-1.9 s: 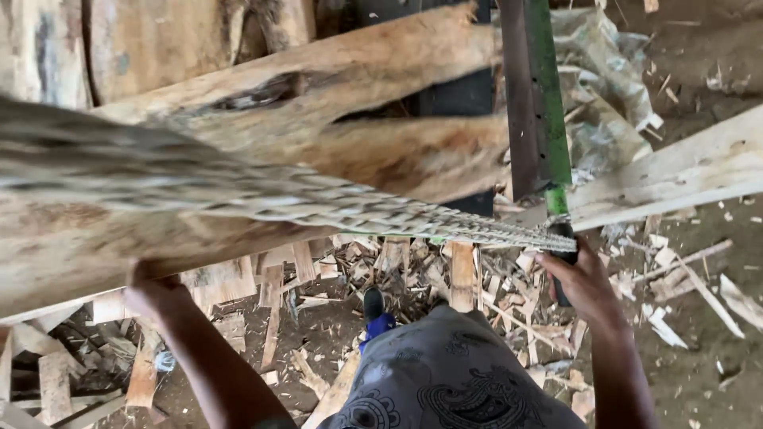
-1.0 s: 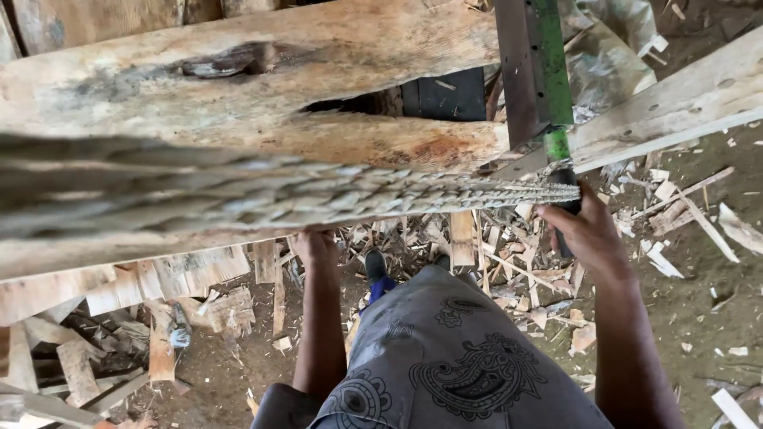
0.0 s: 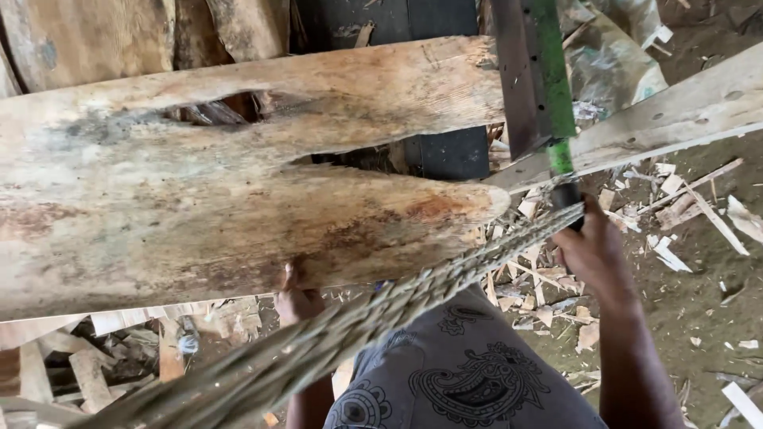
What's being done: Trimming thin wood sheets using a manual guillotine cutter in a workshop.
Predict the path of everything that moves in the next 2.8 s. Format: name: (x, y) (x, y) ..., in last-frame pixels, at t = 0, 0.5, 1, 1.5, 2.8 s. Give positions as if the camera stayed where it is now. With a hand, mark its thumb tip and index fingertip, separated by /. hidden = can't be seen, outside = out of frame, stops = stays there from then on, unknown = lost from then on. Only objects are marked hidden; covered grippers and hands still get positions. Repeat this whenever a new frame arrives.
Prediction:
forked wood veneer sheet with dark knot hole: (238, 179) (237, 188) (246, 186) (245, 190) (187, 155)
green guillotine blade lever with black handle: (539, 95) (517, 103) (514, 102) (560, 88) (531, 79)
left hand: (303, 269)/(299, 258) (298, 270)/(299, 267) (299, 271)/(298, 269) (299, 262)/(304, 254) (305, 176)/(306, 173)
right hand: (557, 220)/(567, 196) (527, 222)/(543, 204) (519, 228)/(539, 213) (562, 205)/(568, 189) (537, 209)/(541, 196)

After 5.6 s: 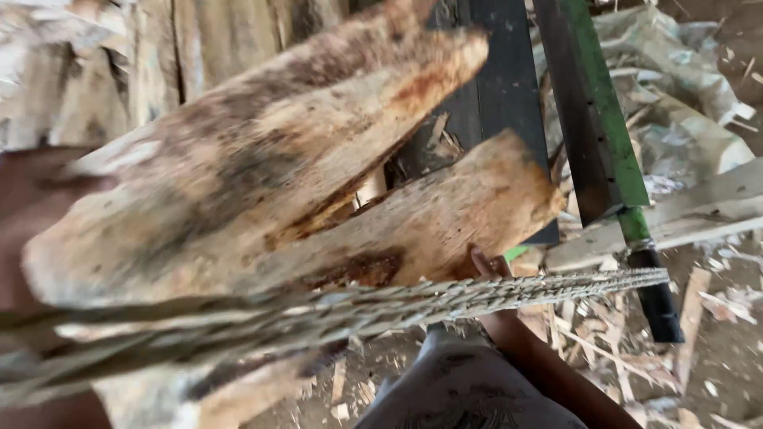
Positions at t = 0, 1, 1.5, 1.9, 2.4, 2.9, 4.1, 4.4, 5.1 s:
forked wood veneer sheet with dark knot hole: (262, 209) (307, 284) (335, 281) (314, 263) (312, 252) (301, 254) (263, 185) (304, 121) (304, 121)
green guillotine blade lever with black handle: (596, 137) (596, 137) (599, 149) (568, 144) (586, 143) (590, 146) (523, 130) stops
left hand: (90, 159)/(59, 119) (298, 331)/(304, 330) (290, 328)/(295, 329) (294, 315)/(297, 315) (294, 314)/(296, 316) (295, 309)/(300, 313) (138, 164)/(147, 152) (251, 173)/(212, 166) (333, 280)/(328, 280)
right hand: (478, 246)/(486, 226) (525, 317)/(515, 321) (610, 278)/(613, 261) (582, 269)/(598, 245) (601, 265)/(631, 235) (624, 249)/(633, 237) (451, 355)/(449, 333) (391, 354)/(381, 337) (478, 311)/(472, 306)

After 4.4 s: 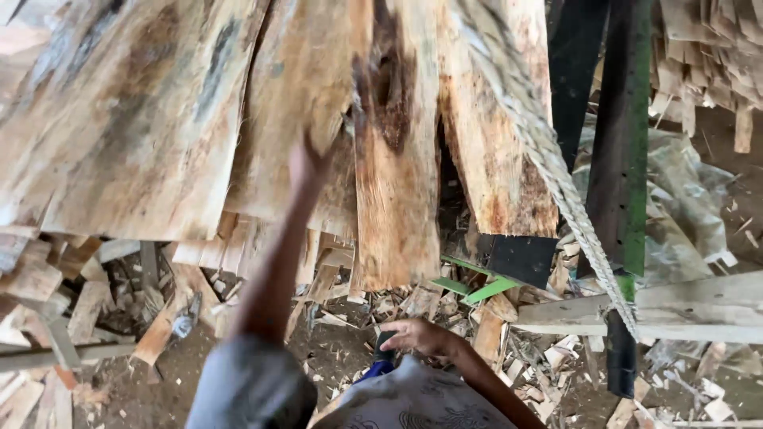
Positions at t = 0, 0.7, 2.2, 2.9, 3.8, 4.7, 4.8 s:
forked wood veneer sheet with dark knot hole: (435, 101) (435, 101) (443, 160) (448, 183) (488, 220) (507, 210) (513, 208)
left hand: (340, 141)/(309, 124) (356, 263)/(348, 262) (337, 301)/(339, 302) (343, 298)/(355, 296) (380, 298)/(377, 303) (404, 308)/(409, 308) (410, 312)/(414, 307)
right hand: (388, 345)/(379, 330) (469, 342)/(462, 338) (537, 325)/(533, 322) (534, 335)/(527, 329) (556, 343)/(553, 342) (574, 369)/(605, 365) (597, 350)/(597, 348)

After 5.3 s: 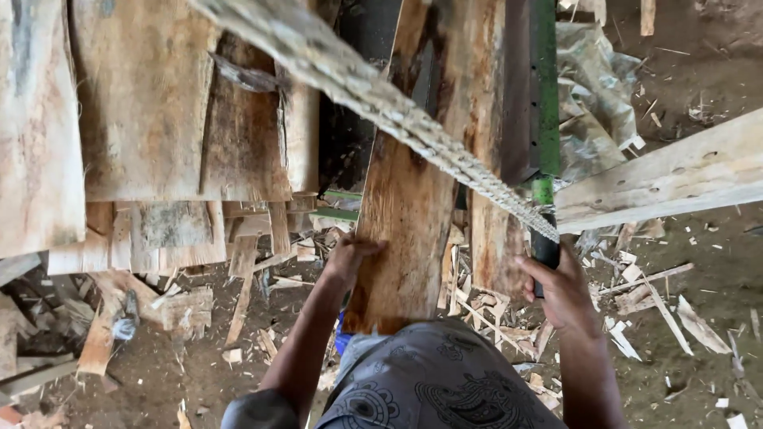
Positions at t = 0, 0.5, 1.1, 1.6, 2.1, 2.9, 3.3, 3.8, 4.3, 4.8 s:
forked wood veneer sheet with dark knot hole: (441, 137) (441, 144) (435, 141) (443, 126) (455, 117) (438, 139) (410, 123) (407, 122) (415, 96) (411, 99)
green guillotine blade lever with black handle: (533, 113) (524, 130) (524, 130) (539, 114) (532, 117) (536, 137) (536, 137) (536, 137) (544, 127) (538, 133)
left hand: (380, 245)/(385, 243) (365, 258)/(365, 239) (371, 253)/(371, 239) (388, 243)/(391, 240) (372, 211)/(392, 213) (315, 196)/(336, 196) (324, 198)/(342, 193) (296, 223)/(316, 212) (348, 189)/(352, 184) (421, 205)/(410, 190)
right hand: (519, 260)/(535, 230) (547, 268)/(535, 270) (545, 259)/(559, 249) (532, 267)/(535, 226) (517, 266)/(527, 236) (525, 266)/(510, 267) (501, 261)/(495, 255) (573, 252)/(550, 245) (535, 274)/(555, 235) (529, 276)/(552, 237)

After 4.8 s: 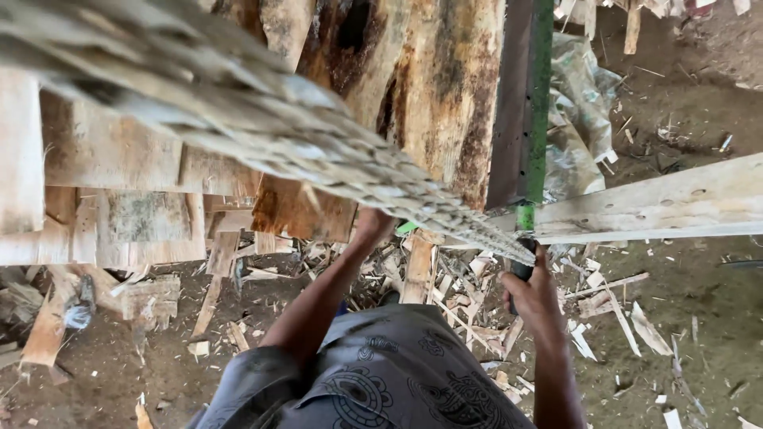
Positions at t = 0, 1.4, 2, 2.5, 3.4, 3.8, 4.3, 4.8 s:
forked wood veneer sheet with dark knot hole: (399, 83) (387, 77) (404, 78) (409, 77) (382, 65) (384, 69) (397, 75) (398, 77)
green guillotine blade lever with black handle: (525, 131) (510, 116) (523, 123) (525, 130) (500, 97) (506, 111) (516, 127) (516, 133)
left hand: (401, 195)/(392, 179) (421, 204)/(416, 203) (424, 203)/(419, 202) (429, 186)/(425, 186) (420, 181)/(417, 190) (423, 182)/(420, 184) (430, 181)/(428, 182) (430, 182)/(430, 184)
right hand: (502, 275)/(529, 238) (490, 277)/(518, 240) (498, 281)/(524, 257) (502, 280)/(530, 253) (484, 274)/(504, 249) (490, 279)/(510, 250) (492, 278)/(516, 255) (499, 281)/(519, 253)

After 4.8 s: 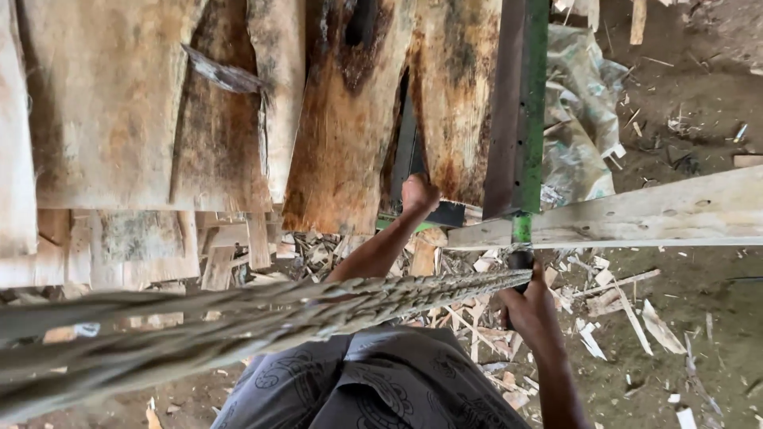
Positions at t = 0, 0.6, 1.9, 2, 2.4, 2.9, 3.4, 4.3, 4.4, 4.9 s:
forked wood veneer sheet with dark knot hole: (396, 83) (384, 91) (374, 92) (376, 91) (374, 91) (378, 63) (389, 40) (371, 86) (358, 74) (181, 77)
green guillotine blade lever with black handle: (519, 137) (512, 124) (486, 127) (487, 133) (500, 135) (497, 118) (501, 92) (498, 106) stops
left hand: (432, 188)/(433, 191) (426, 192)/(425, 187) (421, 181)/(415, 183) (422, 179)/(415, 181) (423, 183)/(419, 186) (316, 202)/(293, 178) (283, 161)/(277, 154) (287, 192)/(281, 177) (285, 189)/(277, 158) (124, 308)/(121, 302)
right hand: (505, 290)/(525, 261) (517, 273)/(525, 255) (462, 275)/(477, 263) (465, 273)/(481, 256) (490, 280)/(508, 248) (494, 272)/(506, 250) (482, 261)/(484, 255) (424, 244)/(425, 231) (420, 246)/(418, 229) (357, 239)/(352, 219)

